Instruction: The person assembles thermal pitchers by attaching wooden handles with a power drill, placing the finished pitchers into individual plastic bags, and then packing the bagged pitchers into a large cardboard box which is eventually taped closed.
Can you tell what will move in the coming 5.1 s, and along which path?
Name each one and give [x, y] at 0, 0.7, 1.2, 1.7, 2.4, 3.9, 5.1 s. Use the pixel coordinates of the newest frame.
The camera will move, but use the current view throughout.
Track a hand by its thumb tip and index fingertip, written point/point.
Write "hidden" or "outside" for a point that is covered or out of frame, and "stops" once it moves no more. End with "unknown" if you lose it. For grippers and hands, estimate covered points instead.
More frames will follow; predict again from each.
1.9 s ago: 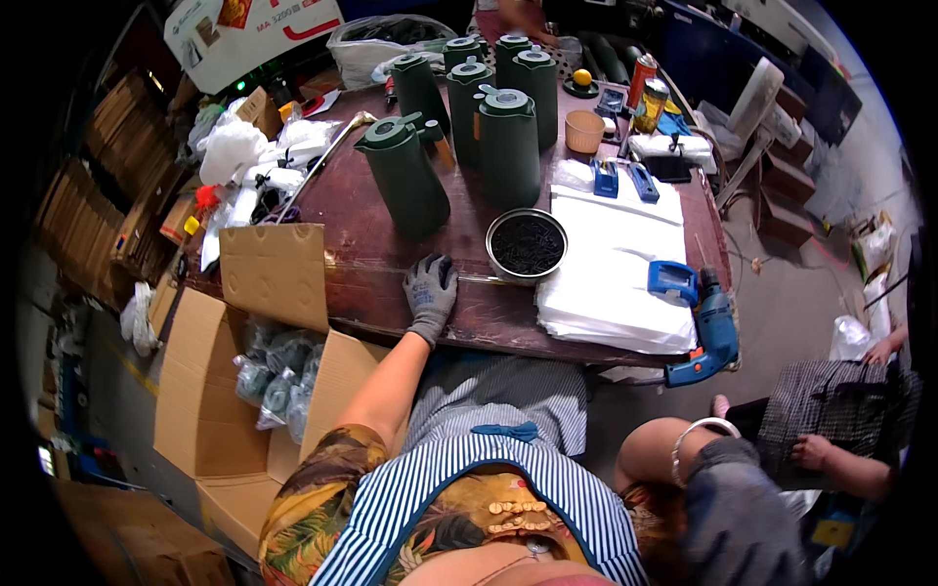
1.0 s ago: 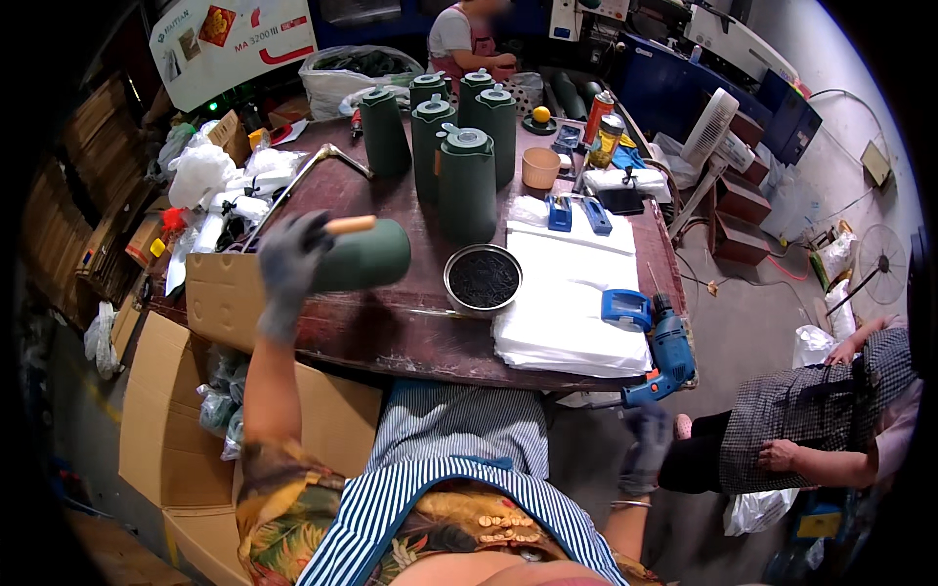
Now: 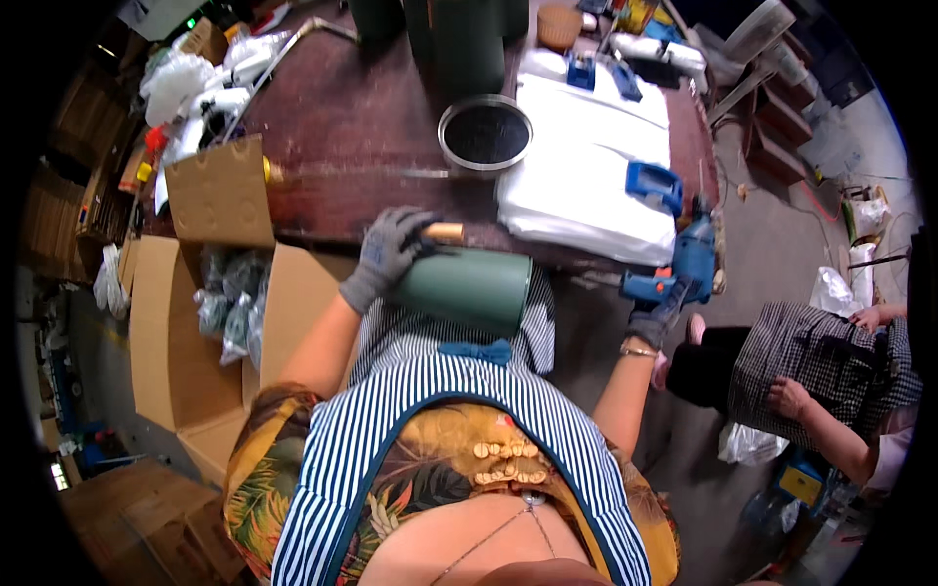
green pitcher with wooden handle: [457, 284] [442, 303] [442, 303] [442, 303] [442, 303] [443, 293] [421, 308]
blue power drill: [689, 264] [582, 291] [567, 280] [565, 283] [570, 284] [599, 280] [714, 265]
left hand: [430, 243]/[429, 215] [445, 174]/[433, 145] [502, 146]/[493, 135] [419, 213]/[423, 208] [434, 221]/[439, 205] [431, 261]/[442, 231] [398, 294]/[395, 267]
right hand: [681, 306]/[673, 291] [624, 324]/[601, 322] [607, 305]/[586, 303] [614, 307]/[587, 309] [618, 305]/[594, 308] [650, 279]/[620, 303] [719, 292]/[697, 275]

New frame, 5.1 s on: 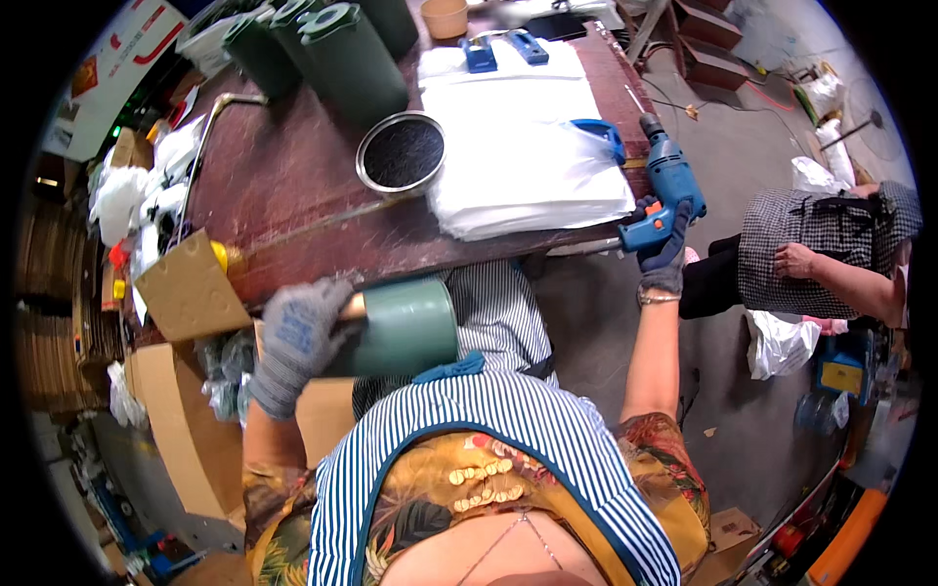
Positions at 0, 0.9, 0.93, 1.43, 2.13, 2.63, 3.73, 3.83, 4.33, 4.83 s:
green pitcher with wooden handle: [384, 328] [293, 213] [293, 213] [293, 213] [293, 213] [293, 213] [322, 265] [269, 321] [254, 478] [304, 452]
clear plastic bag: hidden hidden hidden [509, 179] [542, 157] [357, 42] [292, 255] [247, 330] [246, 481] [296, 453]
left hand: [361, 322]/[350, 299] [417, 227]/[442, 201] [433, 235]/[466, 207] [497, 282]/[507, 242] [504, 141]/[499, 138] [261, 133]/[247, 97] [329, 233]/[347, 223] [259, 315]/[257, 294] [243, 482]/[238, 476] [319, 437]/[308, 425]
right hand: [686, 208]/[659, 199] [503, 147]/[507, 124] [496, 149]/[501, 128] [493, 195]/[508, 168] [598, 110]/[588, 114] [435, 91]/[403, 87] [449, 273]/[430, 259] [418, 285]/[400, 275] [363, 340]/[343, 330] [369, 358]/[351, 347]

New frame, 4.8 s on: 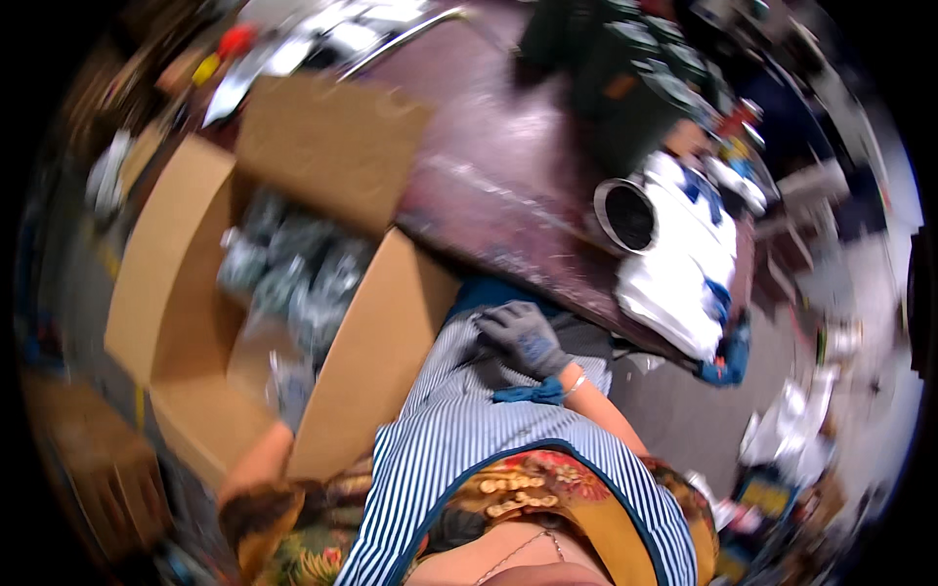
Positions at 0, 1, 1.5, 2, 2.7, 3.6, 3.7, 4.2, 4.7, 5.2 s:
green pitcher with wooden handle: [630, 145] [630, 145] [557, 126] [498, 155] [528, 334] [541, 340] stops
blue power drill: [731, 355] [731, 355] [731, 355] [724, 381] [663, 354] [647, 344] stops
left hand: [329, 366]/[323, 347] [705, 150]/[731, 114] [591, 82]/[594, 68] [541, 108]/[540, 92] [513, 273]/[521, 248] [628, 227]/[638, 218] [631, 226]/[639, 219] [563, 235]/[560, 235] [572, 236]/[568, 236] [570, 240]/[568, 238]
right hand: [488, 344]/[481, 323] [622, 363]/[636, 338] [709, 390]/[705, 390] [709, 406]/[701, 397] [680, 391]/[655, 379] [661, 380]/[638, 372] [662, 378]/[642, 370] [667, 381]/[639, 375] stops

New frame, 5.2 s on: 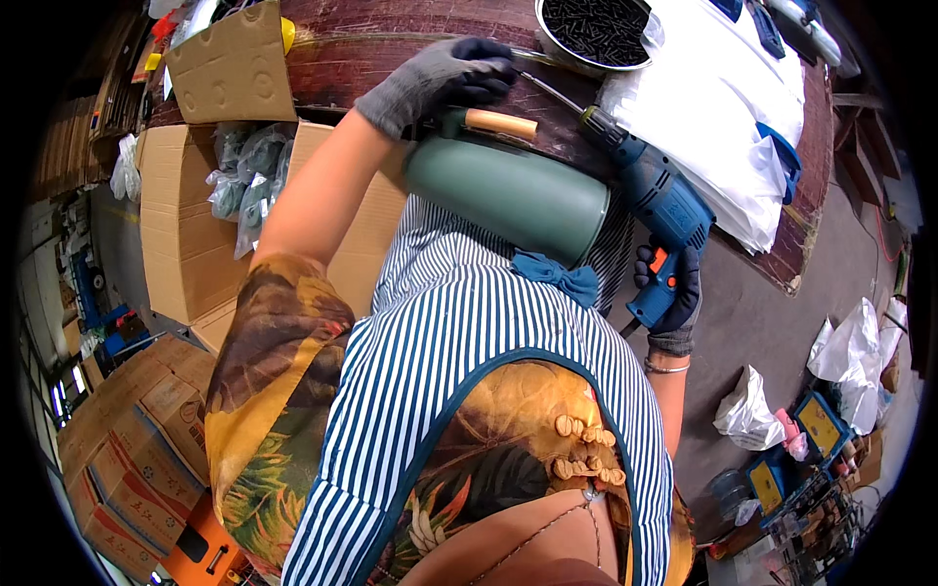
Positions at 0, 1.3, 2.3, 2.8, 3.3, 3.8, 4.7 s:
green pitcher with wooden handle: [507, 195] [512, 201] [525, 195] [473, 185] [467, 51] stops
blue power drill: [664, 199] [682, 225] [687, 237] [796, 266] [798, 253] [797, 271] [797, 271]
clear plastic bag: hidden hidden hidden hidden hidden [698, 153] [739, 153]
left hand: [502, 64]/[512, 63] [487, 142]/[503, 112] [494, 143]/[505, 103] [439, 152]/[435, 108] [569, 94]/[592, 80] [623, 218]/[668, 181] [726, 118]/[723, 104]
right hand: [696, 251]/[659, 236] [733, 250]/[695, 258] [726, 276]/[702, 258] [793, 300]/[778, 266] [782, 260]/[783, 280] [683, 236]/[693, 205] [760, 114]/[760, 110]

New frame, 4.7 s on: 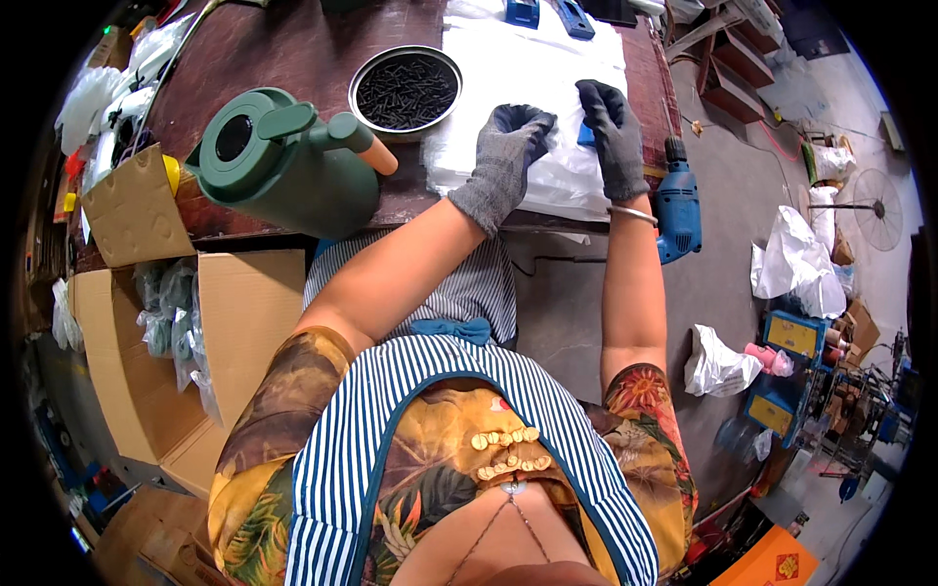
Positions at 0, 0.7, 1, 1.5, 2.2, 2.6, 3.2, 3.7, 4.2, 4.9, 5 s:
green pitcher with wooden handle: [287, 166] [287, 166] [287, 166] [287, 166] [287, 166] [287, 166] [163, 358] [212, 377] hidden hidden hidden
green pitcher with wooden handle: hidden hidden hidden outside outside outside outside outside outside [292, 13] [251, 73]
clear plastic bag: [564, 146] [547, 166] [422, 169] [375, 227] [254, 128] [281, 163] [164, 335] [205, 372] hidden hidden hidden
left hand: [543, 121]/[538, 110] [503, 176]/[526, 150] [474, 307]/[453, 213] [258, 277]/[267, 169] [259, 207]/[251, 189] [205, 155]/[174, 99] [132, 408]/[118, 391] [227, 359]/[224, 346] [155, 246]/[129, 217] outside [210, 61]/outside
right hand: [574, 100]/[577, 97] [652, 194]/[632, 167] [583, 212]/[619, 152] [548, 222]/[557, 162] [411, 162]/[400, 139] [416, 218]/[412, 204] [319, 226]/[295, 213] [342, 261]/[318, 243] [350, 281]/[327, 251] [652, 262]/[669, 249] [671, 259]/[686, 259]

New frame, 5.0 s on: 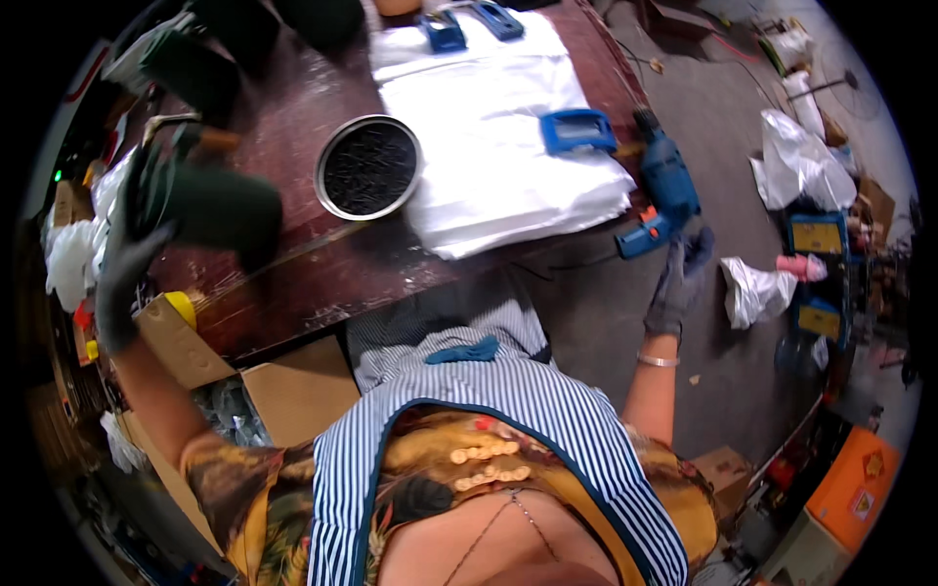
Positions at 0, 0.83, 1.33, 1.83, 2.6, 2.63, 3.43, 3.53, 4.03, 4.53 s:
green pitcher with wooden handle: [208, 202] [394, 328] [408, 331] stops
blue power drill: [665, 183] [659, 188] [508, 255] [513, 261] [510, 249] stops
left hand: [164, 211]/[143, 145] [297, 329]/[298, 319] [305, 293]/[299, 260] [389, 170]/[381, 141] [391, 139]/[376, 128] [389, 138]/[374, 127] [354, 252]/[342, 240] [351, 251]/[337, 244] [320, 229]/[327, 225] [329, 228]/[335, 226]
right hand: [674, 236]/[689, 228] [673, 241]/[645, 223] [568, 273]/[533, 289] stops

